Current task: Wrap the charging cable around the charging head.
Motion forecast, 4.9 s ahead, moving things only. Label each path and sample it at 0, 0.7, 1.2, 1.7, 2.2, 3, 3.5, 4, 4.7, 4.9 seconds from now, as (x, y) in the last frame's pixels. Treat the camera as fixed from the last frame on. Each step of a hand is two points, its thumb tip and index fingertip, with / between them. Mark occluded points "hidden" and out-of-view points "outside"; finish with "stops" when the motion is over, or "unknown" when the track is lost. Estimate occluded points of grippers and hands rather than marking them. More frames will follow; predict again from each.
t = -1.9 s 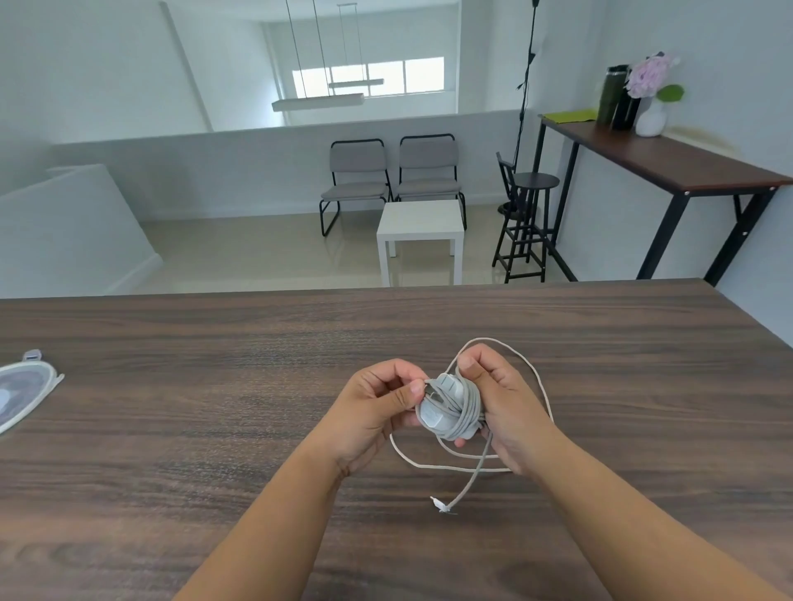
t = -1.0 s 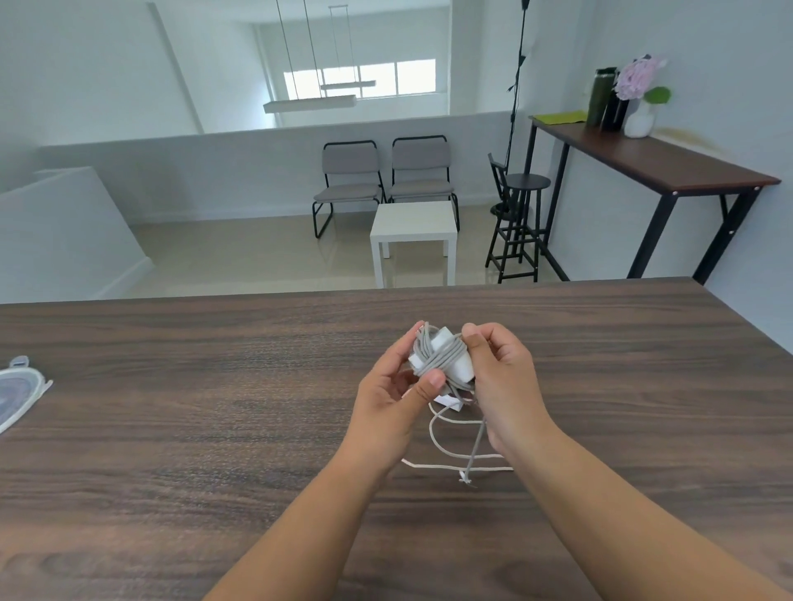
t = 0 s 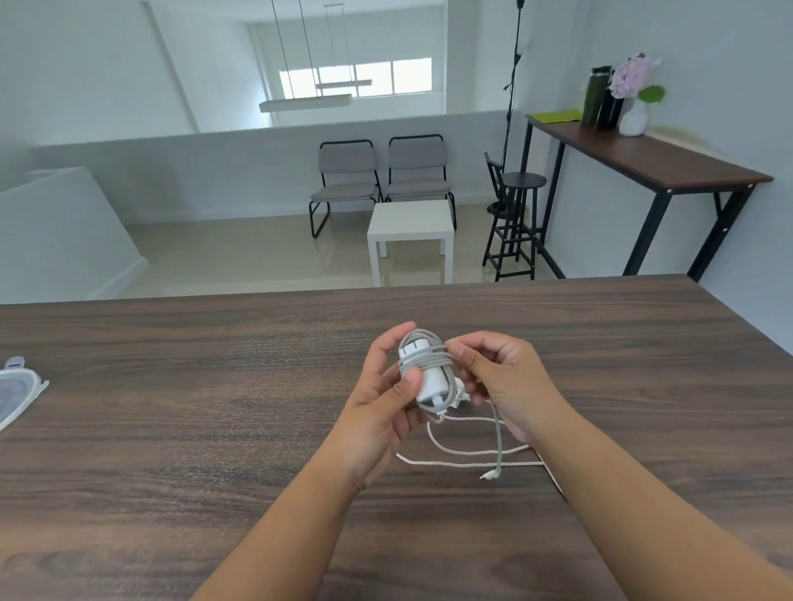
white charger with cable: (428, 369) (421, 366) (420, 356) (432, 395) (429, 379) (410, 322) (418, 347) (418, 354) (416, 369) (413, 372)
left hand: (423, 374)/(419, 330) (397, 355)/(417, 333) (416, 367)/(413, 335) (420, 389)/(439, 376) (435, 396)/(429, 363) (407, 338)/(388, 328) (417, 370)/(405, 346) (416, 365)/(403, 344) (417, 384)/(411, 346) (417, 384)/(408, 346)
right hand: (449, 348)/(442, 350) (445, 359)/(438, 347) (447, 368)/(439, 351) (460, 389)/(468, 386) (448, 358)/(450, 367) (443, 339)/(437, 344) (436, 339)/(437, 322) (441, 345)/(442, 326) (435, 370)/(431, 359) (435, 372)/(458, 349)

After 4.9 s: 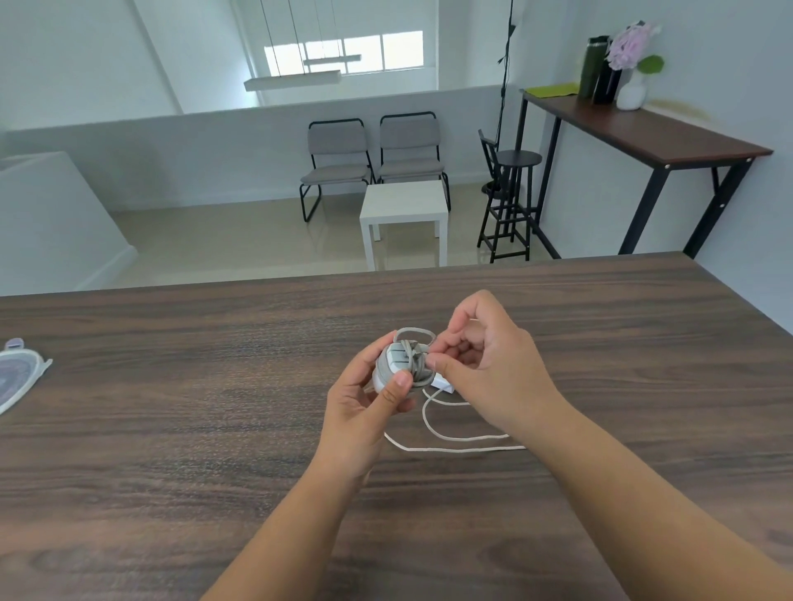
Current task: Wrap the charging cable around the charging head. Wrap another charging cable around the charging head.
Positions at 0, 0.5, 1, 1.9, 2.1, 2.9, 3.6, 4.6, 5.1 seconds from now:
white charger with cable: (404, 363) (401, 366) (364, 423) (330, 440) (324, 444) stops
white charger with cable: (444, 384) (444, 384) (444, 384) (444, 384) (442, 383) (437, 405) (473, 383) (648, 406) (618, 404)
left hand: (411, 373)/(402, 333) (412, 380)/(397, 341) (364, 399)/(363, 411) (318, 408)/(307, 417) (298, 400)/(309, 412) (430, 377)/(438, 368) (454, 374)/(455, 355) (527, 372)/(523, 353) (498, 367)/(474, 341)
right hand: (430, 359)/(453, 335) (435, 372)/(457, 332) (450, 394)/(451, 377) (489, 380)/(488, 374) (482, 397)/(488, 403) (507, 352)/(492, 371) (639, 394)/(618, 394) (581, 368)/(593, 320) (535, 372)/(520, 391)

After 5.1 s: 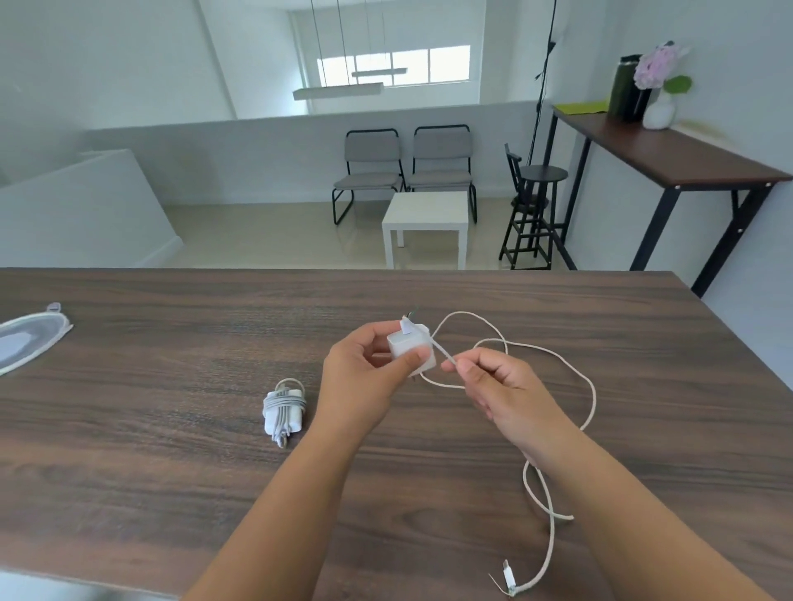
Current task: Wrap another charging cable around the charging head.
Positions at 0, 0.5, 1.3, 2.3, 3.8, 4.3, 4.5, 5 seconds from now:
white charger with cable: (411, 347) (423, 339) (430, 388) (413, 365) (414, 349) (416, 379) (406, 363) (395, 351)
left hand: (424, 350)/(409, 326) (423, 341)/(410, 327) (439, 399)/(432, 367) (410, 343)/(427, 346) (400, 336)/(415, 342) (429, 383)/(408, 366) (414, 359)/(395, 352) (381, 339)/(391, 345)
right hand: (458, 358)/(441, 372) (432, 385)/(426, 420) (454, 360)/(459, 377) (434, 382)/(439, 386) (438, 387)/(432, 387) (439, 362)/(441, 369) (433, 367)/(427, 372) (419, 392)/(417, 394)

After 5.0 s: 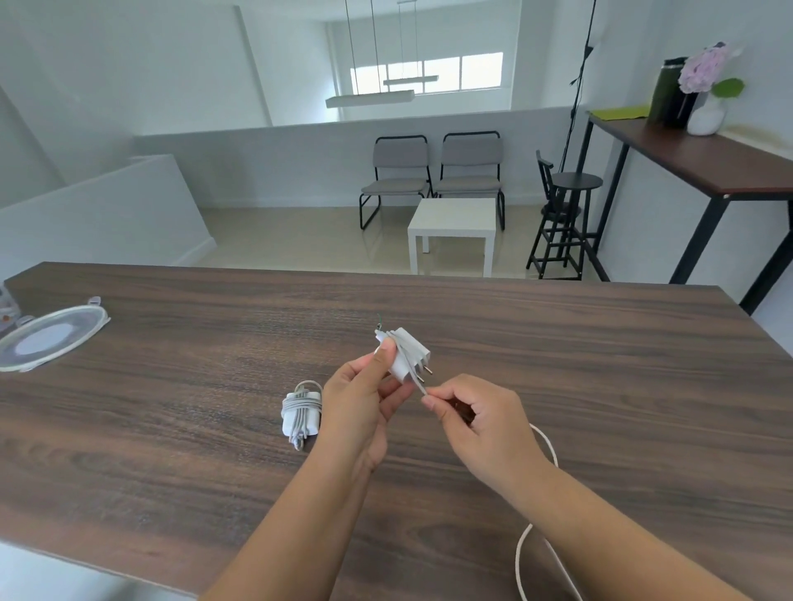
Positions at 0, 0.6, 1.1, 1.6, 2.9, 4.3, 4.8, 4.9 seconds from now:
white charger with cable: (405, 354) (431, 397) (427, 406) (418, 369) (419, 352) (426, 365) (423, 354) (422, 353)
left hand: (390, 342)/(401, 348) (427, 382)/(432, 372) (433, 408)/(440, 378) (410, 356)/(407, 353) (407, 343)/(424, 346) (414, 354)/(408, 360) (403, 350)/(409, 351) (405, 351)/(413, 352)
right hand: (428, 397)/(426, 400) (443, 388)/(453, 391) (457, 374)/(456, 384) (438, 385)/(435, 397) (460, 376)/(464, 397) (447, 371)/(456, 395) (446, 375)/(456, 402) (442, 373)/(451, 406)

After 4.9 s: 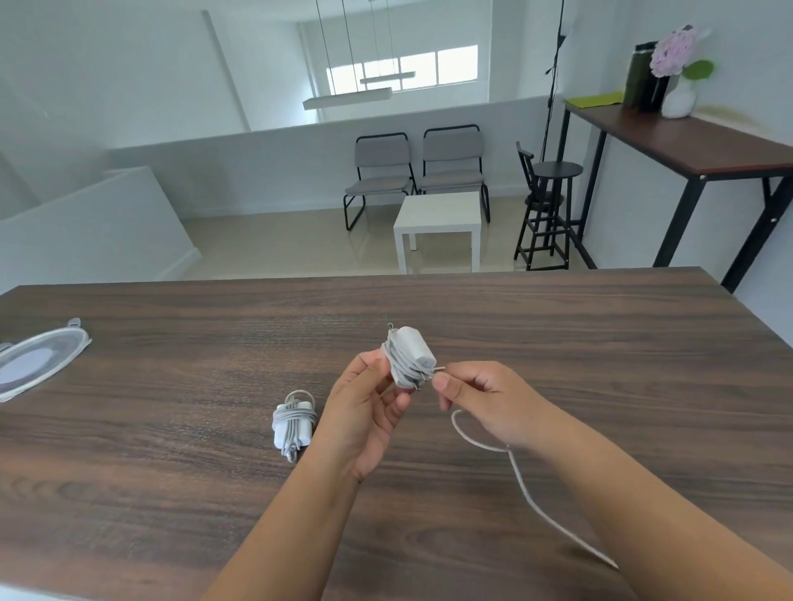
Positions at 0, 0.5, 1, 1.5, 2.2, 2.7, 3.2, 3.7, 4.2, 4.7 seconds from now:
white charger with cable: (409, 357) (423, 383) (425, 360) (438, 411) (422, 368) (430, 358) (426, 398) (418, 365) (425, 417) (416, 371)
left hand: (392, 356)/(400, 356) (415, 370)/(416, 361) (423, 366)/(429, 351) (435, 418)/(450, 381) (429, 381)/(413, 353) (421, 355)/(434, 350) (437, 411)/(432, 380) (412, 366)/(411, 356) (422, 422)/(425, 396) (426, 383)/(410, 359)
right hand: (431, 375)/(442, 408) (436, 410)/(427, 354) (438, 389)/(441, 364) (470, 373)/(475, 380) (447, 396)/(436, 410) (447, 390)/(438, 401) (449, 375)/(441, 386) (445, 391)/(435, 394) (441, 389)/(435, 396) (440, 382)/(432, 385)

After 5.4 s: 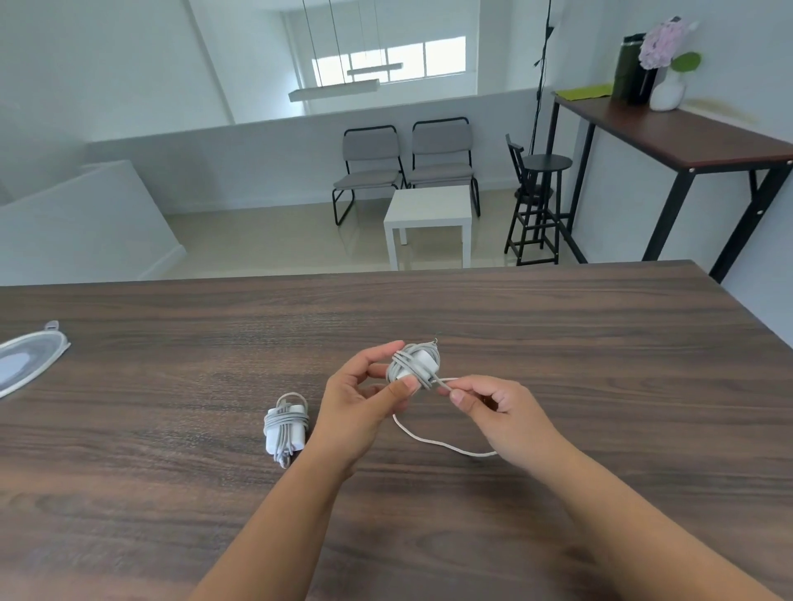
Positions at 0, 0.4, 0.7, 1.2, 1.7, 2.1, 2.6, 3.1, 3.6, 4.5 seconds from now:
white charger with cable: (415, 366) (415, 360) (436, 404) (435, 417) (428, 374) (431, 389) (428, 381) (422, 367) (424, 384) (434, 378)
left hand: (416, 381)/(409, 348) (410, 372)/(404, 341) (428, 410)/(439, 369) (441, 432)/(437, 363) (425, 386)/(418, 351) (426, 402)/(429, 363) (419, 392)/(423, 356) (413, 380)/(411, 348) (417, 396)/(420, 357) (447, 396)/(443, 350)
right hand: (451, 393)/(436, 390) (449, 399)/(432, 390) (456, 398)/(457, 402) (453, 405)/(445, 408) (455, 407)/(446, 400) (451, 413)/(447, 415) (454, 400)/(451, 402) (443, 392)/(433, 383) (445, 397)/(456, 404) (457, 379)/(445, 373)

